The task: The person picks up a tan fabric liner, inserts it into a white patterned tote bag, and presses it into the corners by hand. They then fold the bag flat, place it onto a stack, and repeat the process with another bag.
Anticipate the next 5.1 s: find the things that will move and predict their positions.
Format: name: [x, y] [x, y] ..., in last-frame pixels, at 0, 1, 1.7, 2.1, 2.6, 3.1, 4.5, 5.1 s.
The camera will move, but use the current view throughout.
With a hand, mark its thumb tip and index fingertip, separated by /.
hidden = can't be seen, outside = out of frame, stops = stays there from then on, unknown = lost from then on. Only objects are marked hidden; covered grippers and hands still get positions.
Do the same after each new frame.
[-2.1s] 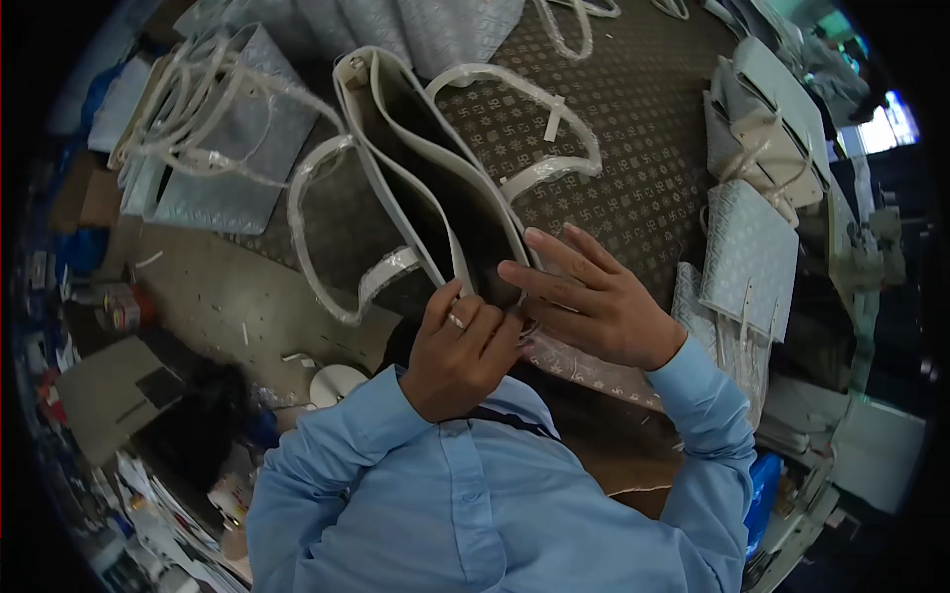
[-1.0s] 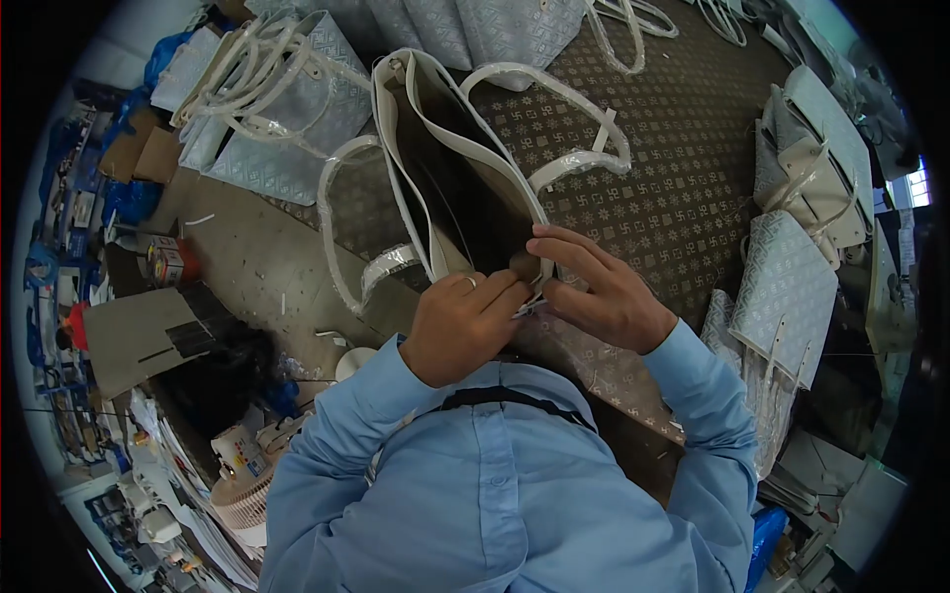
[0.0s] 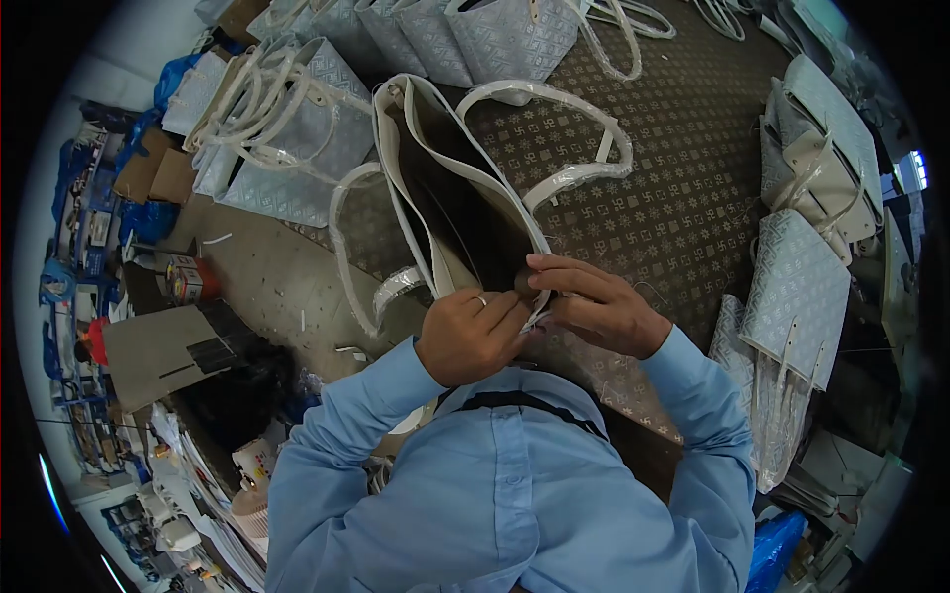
white patterned tote bag with tan liner: [460, 200] [434, 218] [445, 202] [478, 212] [514, 234] [482, 215] [443, 238] [456, 237]
left hand: [528, 332]/[528, 304] [493, 351]/[496, 329] [494, 357]/[483, 329] [506, 362]/[509, 336] [513, 357]/[513, 332] [442, 266]/[459, 239] [457, 252]/[518, 252] [487, 262]/[539, 267]
right hand: [551, 317]/[567, 315] [534, 338]/[528, 326] [519, 355]/[511, 334] [534, 356]/[569, 295] [526, 345]/[563, 298] [533, 354]/[555, 327] [419, 305]/[416, 316] [489, 318]/[557, 300]

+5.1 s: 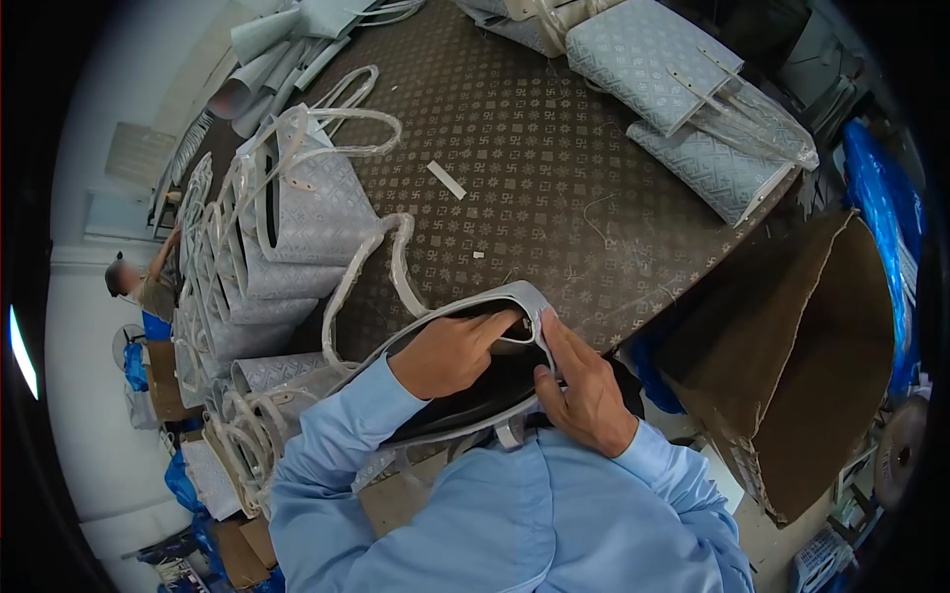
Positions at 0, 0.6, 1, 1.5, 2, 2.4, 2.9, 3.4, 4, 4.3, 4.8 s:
white patterned tote bag with tan liner: [453, 368] [448, 348] [438, 351] [438, 354] [434, 358] [436, 369] [424, 386] [422, 405] [427, 411] [421, 408] [418, 407]
left hand: [488, 352]/[514, 312] [504, 354]/[506, 328] [480, 370]/[490, 338] [511, 351]/[500, 321] [517, 350]/[504, 322] [527, 356]/[511, 326] [534, 355]/[520, 337] [556, 355]/[522, 347] [555, 373]/[532, 371] [552, 358]/[526, 366] [549, 369]/[523, 368]
right hand: [534, 377]/[549, 311] [539, 336]/[544, 314] [540, 328]/[537, 309] [528, 339]/[524, 308] [528, 342]/[524, 304] [528, 353]/[528, 310] [555, 338]/[523, 326] [561, 320]/[530, 324] [550, 332]/[528, 345] [547, 332]/[526, 340] [551, 346]/[538, 342]

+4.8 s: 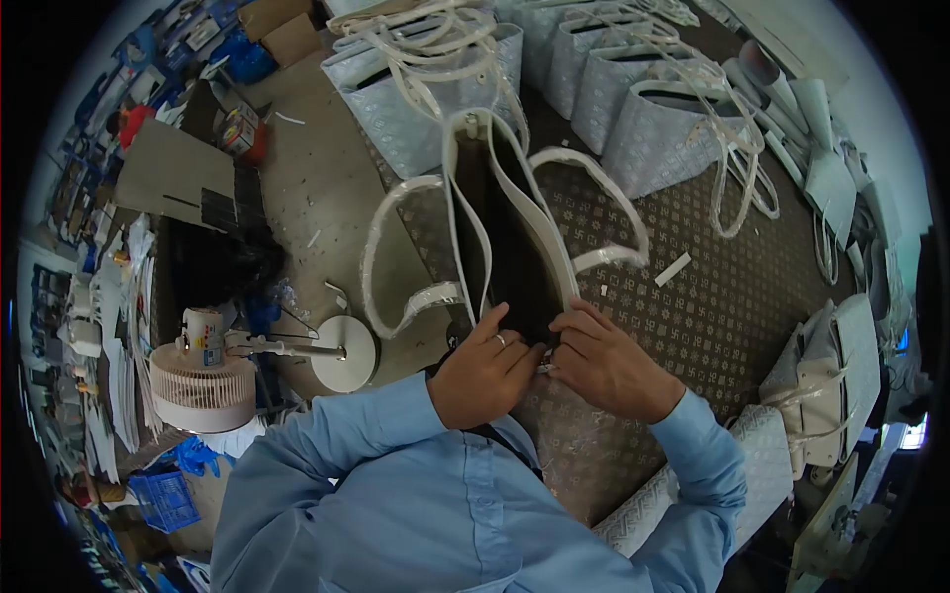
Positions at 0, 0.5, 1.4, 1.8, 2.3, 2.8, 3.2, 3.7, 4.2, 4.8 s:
white patterned tote bag with tan liner: [508, 237] [517, 240] [505, 248] [504, 251] [494, 232] [519, 235] [567, 268] [582, 254] [589, 262] [580, 271]
left hand: [534, 371]/[539, 346] [561, 382]/[535, 370] [565, 394]/[548, 379] [478, 369]/[500, 328] [483, 337]/[505, 300] [455, 149]/[481, 150] [513, 162]/[543, 176] [498, 181]/[514, 165] [509, 186]/[506, 166] [577, 280]/[580, 292]
right hand: [557, 375]/[564, 364] [593, 335]/[589, 327] [558, 236]/[568, 251] [529, 398]/[529, 367] [523, 387]/[533, 374] [598, 390]/[615, 386] [622, 401]/[652, 407] [614, 395]/[652, 394] [619, 391]/[652, 402] [568, 318]/[608, 304]

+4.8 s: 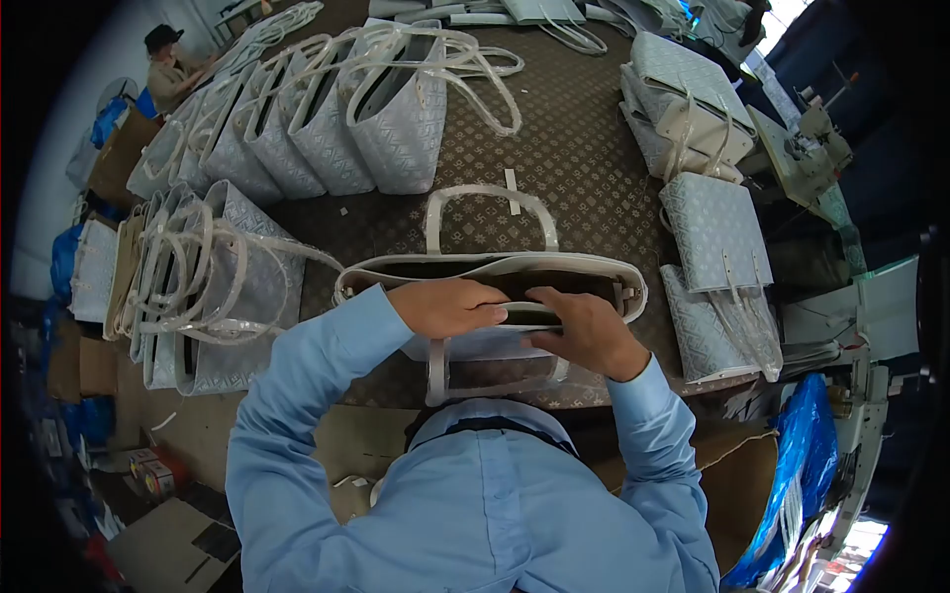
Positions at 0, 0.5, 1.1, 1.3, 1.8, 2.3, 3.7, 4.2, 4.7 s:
white patterned tote bag with tan liner: [493, 304] [494, 305] [486, 321] [486, 324] [484, 324] [495, 324] [491, 341] [490, 339] [468, 353]
left hand: [504, 316]/[507, 312] [504, 331]/[504, 333] [489, 366]/[475, 355] [488, 368]/[465, 358] [470, 368]/[461, 350] [530, 369]/[530, 336] [555, 380]/[550, 375] [561, 385]/[542, 376] [394, 387]/[392, 367]
right hand: [526, 339]/[533, 297] [532, 354]/[534, 330] [534, 353]/[532, 340] [541, 358]/[533, 339] [537, 363]/[537, 342] [609, 359]/[607, 331] [592, 373]/[599, 368] [591, 376]/[583, 349] [572, 375]/[575, 355]

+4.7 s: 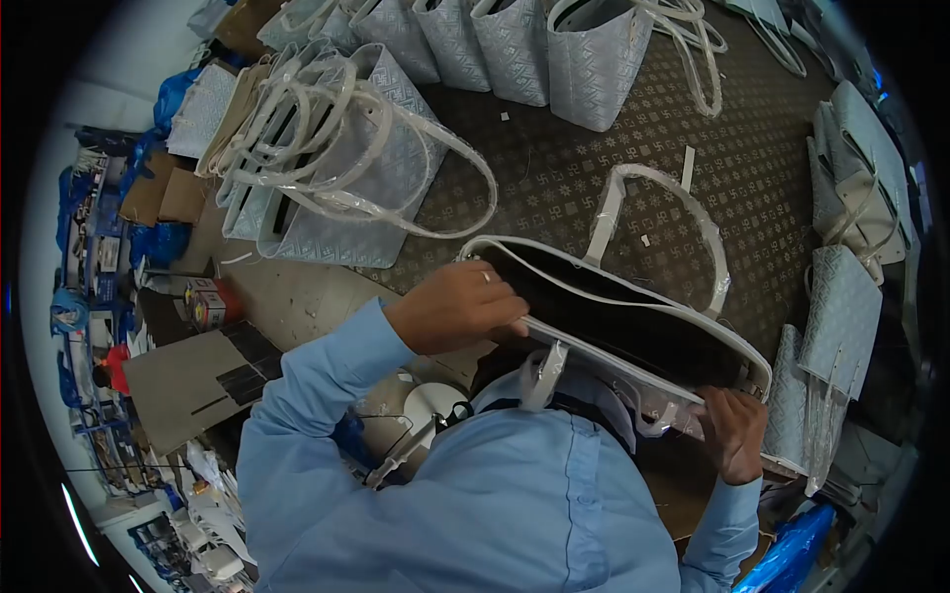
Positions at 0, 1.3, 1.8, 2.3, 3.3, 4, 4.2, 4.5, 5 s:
white patterned tote bag with tan liner: [609, 338] [615, 330] [610, 331] [609, 336] [613, 339] [607, 325] [608, 320] [632, 316] [637, 319]
left hand: [514, 340]/[521, 317] [543, 354]/[533, 333] [535, 294]/[562, 230] [582, 281]/[571, 248] [608, 282]/[588, 236] [562, 248]/[580, 219] [540, 250]/[537, 228] [529, 243]/[509, 236] [495, 239]/[528, 209]
right hand: [688, 408]/[702, 392] [611, 398]/[621, 382] [688, 326]/[709, 283] [642, 301]/[671, 290] [638, 289]/[668, 296] [667, 293]/[679, 280] [709, 299]/[727, 258] [748, 333]/[758, 343] [764, 360]/[765, 333]

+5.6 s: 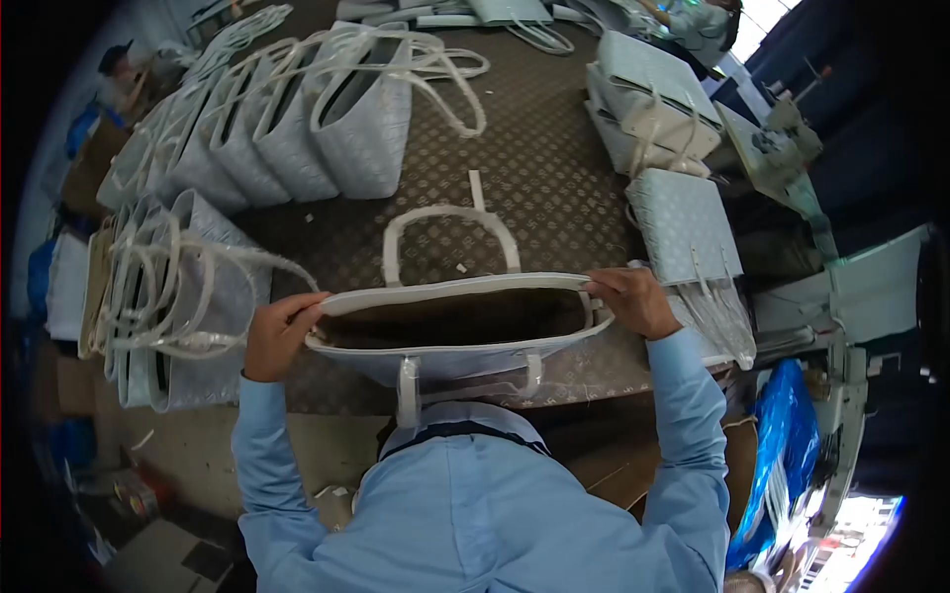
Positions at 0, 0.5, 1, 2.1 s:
white patterned tote bag with tan liner: [460, 326] [446, 337] [468, 333] [454, 279]
left hand: [316, 309]/[323, 297] [323, 320]/[324, 312] [378, 368]/[370, 313] [314, 293]/[305, 270]
right hand: [592, 289]/[589, 274] [611, 283]/[590, 296] [558, 349]/[568, 290] [537, 320]/[536, 298]

